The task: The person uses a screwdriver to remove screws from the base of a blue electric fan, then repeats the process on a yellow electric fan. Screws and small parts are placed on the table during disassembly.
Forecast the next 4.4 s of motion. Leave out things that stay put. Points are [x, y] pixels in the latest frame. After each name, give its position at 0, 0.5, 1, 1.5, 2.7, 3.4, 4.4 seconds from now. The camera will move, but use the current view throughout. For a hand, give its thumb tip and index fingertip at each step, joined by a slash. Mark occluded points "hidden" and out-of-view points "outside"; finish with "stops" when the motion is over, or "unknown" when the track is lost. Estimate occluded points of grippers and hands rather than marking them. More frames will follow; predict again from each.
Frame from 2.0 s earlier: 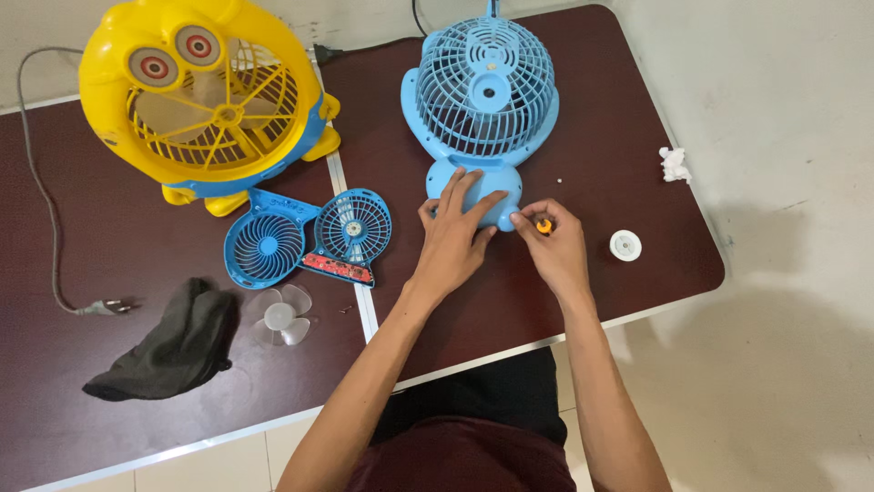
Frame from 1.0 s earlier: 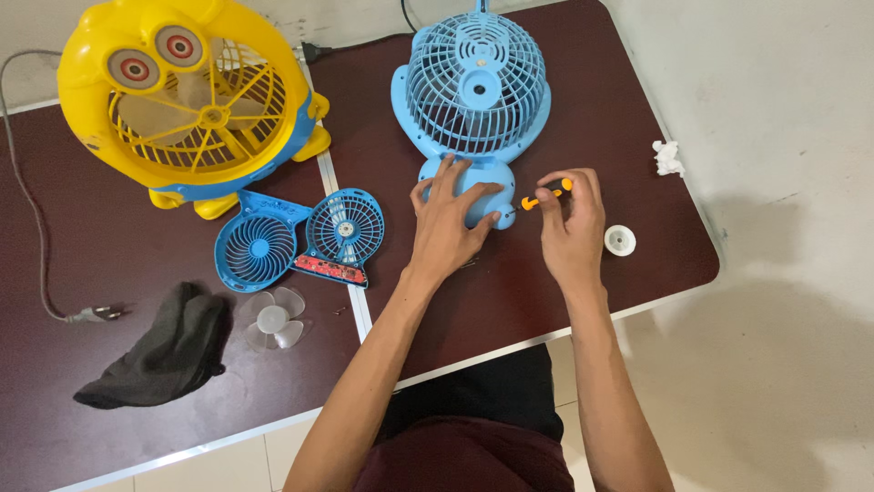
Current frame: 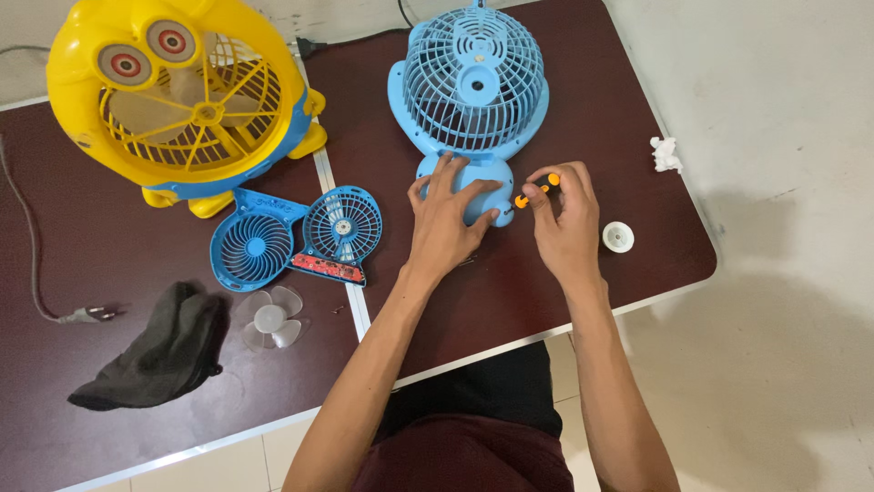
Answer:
right hand: [523, 182]/[531, 180] [529, 179]/[521, 150] [509, 183]/[514, 164] [509, 184]/[526, 169] [520, 185]/[526, 162] [514, 184]/[527, 164] [526, 181]/[538, 159]

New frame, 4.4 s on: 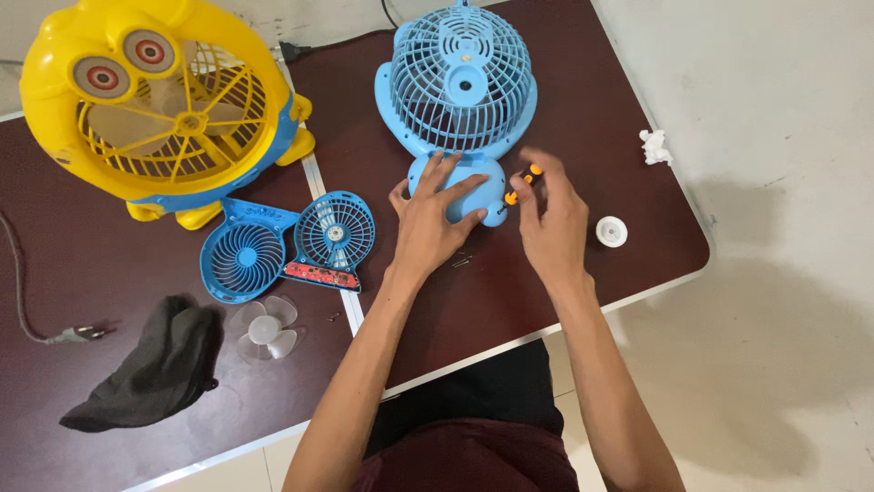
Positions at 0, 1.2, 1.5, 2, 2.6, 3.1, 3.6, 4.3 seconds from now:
right hand: [516, 179]/[527, 156] [498, 186]/[528, 171] [524, 178]/[512, 159] [498, 177]/[528, 179] [497, 178]/[502, 164] [518, 171]/[533, 140] [506, 178]/[533, 170] [504, 182]/[526, 177]

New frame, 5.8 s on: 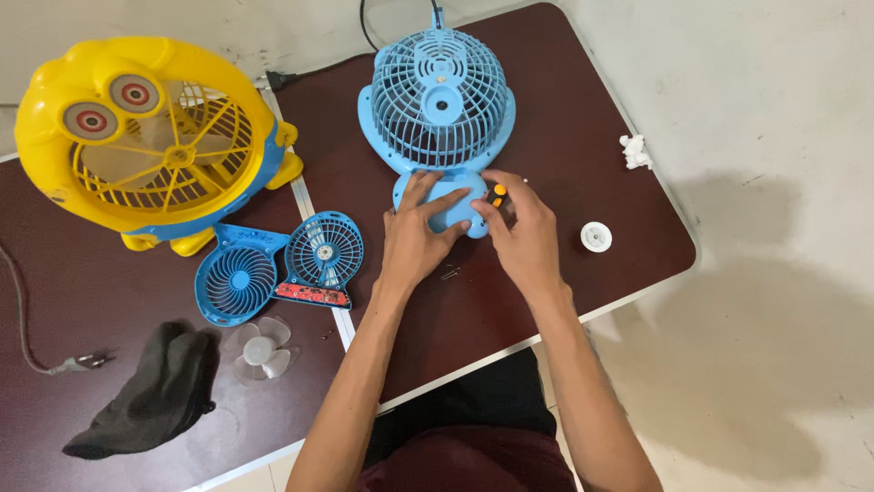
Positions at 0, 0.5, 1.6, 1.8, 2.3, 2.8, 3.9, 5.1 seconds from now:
orange and black screwdriver: [497, 201] [495, 207] [498, 208] [494, 208] [498, 205] [497, 210] [432, 259] [361, 316]
left hand: [468, 230]/[468, 192] [467, 232]/[467, 194] [437, 247]/[474, 194] [441, 245]/[474, 193] [438, 242]/[473, 192] [438, 245]/[474, 193] [364, 289]/[359, 256] [296, 359]/[295, 356]
right hand: [475, 206]/[485, 179] [490, 201]/[497, 187] [490, 204]/[495, 186] [482, 209]/[493, 188] [479, 208]/[495, 192] [497, 201]/[493, 192] [432, 249]/[426, 235] [359, 306]/[354, 292]

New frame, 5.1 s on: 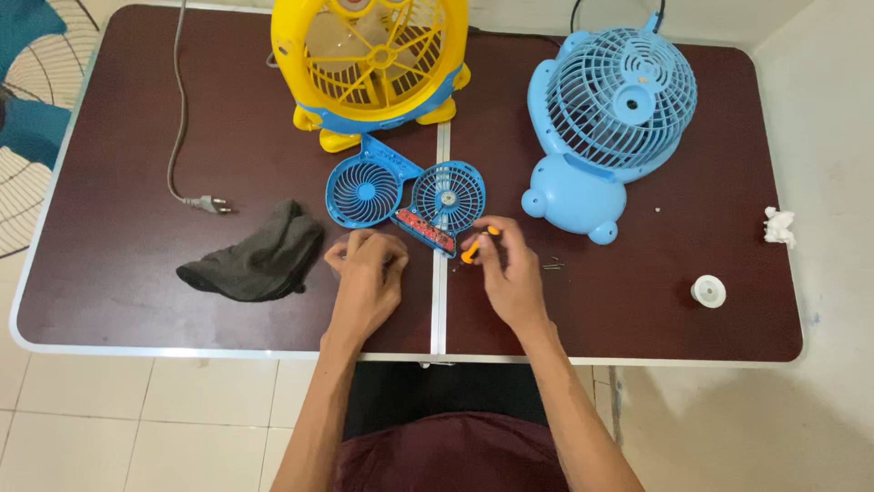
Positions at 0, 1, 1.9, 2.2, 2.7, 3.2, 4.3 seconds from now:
orange and black screwdriver: [475, 247] [636, 257] [636, 252] [635, 252] [635, 252] [618, 224] [571, 170]
left hand: [401, 263]/[403, 259] [538, 197]/[542, 189] [536, 197]/[539, 188] [536, 196]/[542, 187] [537, 200]/[545, 192] [531, 198]/[535, 192] [528, 204]/[532, 185]
right hand: [479, 237]/[476, 224] [659, 246]/[652, 237] [659, 243]/[650, 233] [660, 242]/[650, 234] [660, 241]/[650, 231] [639, 214]/[629, 203] [576, 160]/[573, 146]

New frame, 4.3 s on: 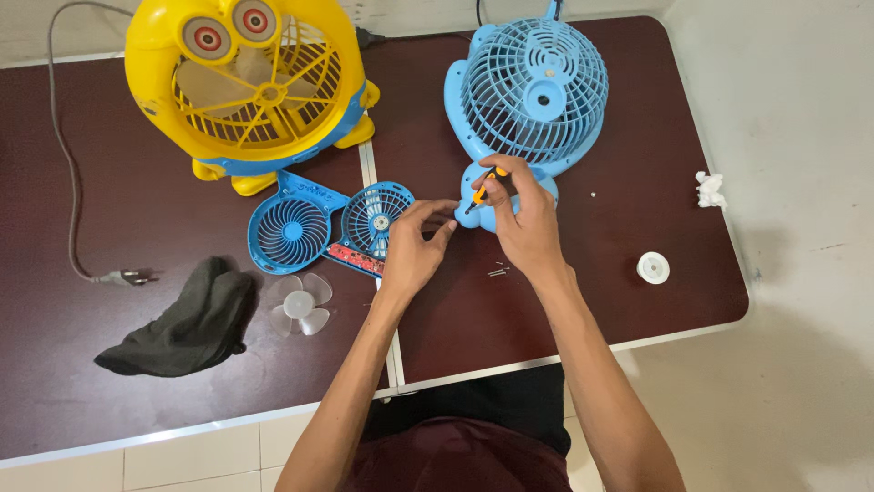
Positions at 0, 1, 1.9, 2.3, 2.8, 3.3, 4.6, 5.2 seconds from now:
orange and black screwdriver: [483, 189] [477, 193] [470, 198] [478, 199] [474, 191] [471, 200] [462, 187] [470, 191]
left hand: [454, 224]/[455, 204] [424, 223]/[430, 208] [423, 222]/[429, 206] [427, 221]/[434, 204] [411, 220]/[417, 201] [413, 220]/[420, 205] stops
right hand: [484, 179]/[481, 163] [476, 185]/[469, 151] [472, 194]/[464, 168] [465, 194]/[481, 162] [451, 200]/[484, 190] [471, 195]/[459, 156] [444, 199]/[465, 180] [460, 193]/[478, 180]

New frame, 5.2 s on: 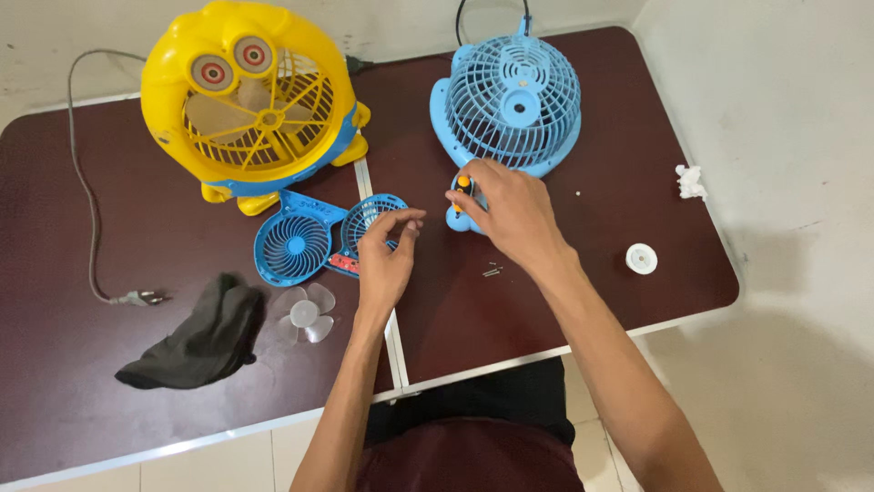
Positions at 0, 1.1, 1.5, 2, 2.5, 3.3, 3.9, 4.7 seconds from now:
left hand: [412, 223]/[421, 213] [412, 226]/[420, 214] [418, 224]/[418, 207] [474, 205]/[460, 178] [462, 199]/[472, 171] [472, 202]/[472, 183] [478, 203]/[476, 186] [474, 195]/[480, 165]
right hand: [452, 198]/[468, 185] [444, 193]/[466, 182] [460, 190]/[458, 175] [477, 185]/[477, 178] [494, 196]/[487, 181] stops

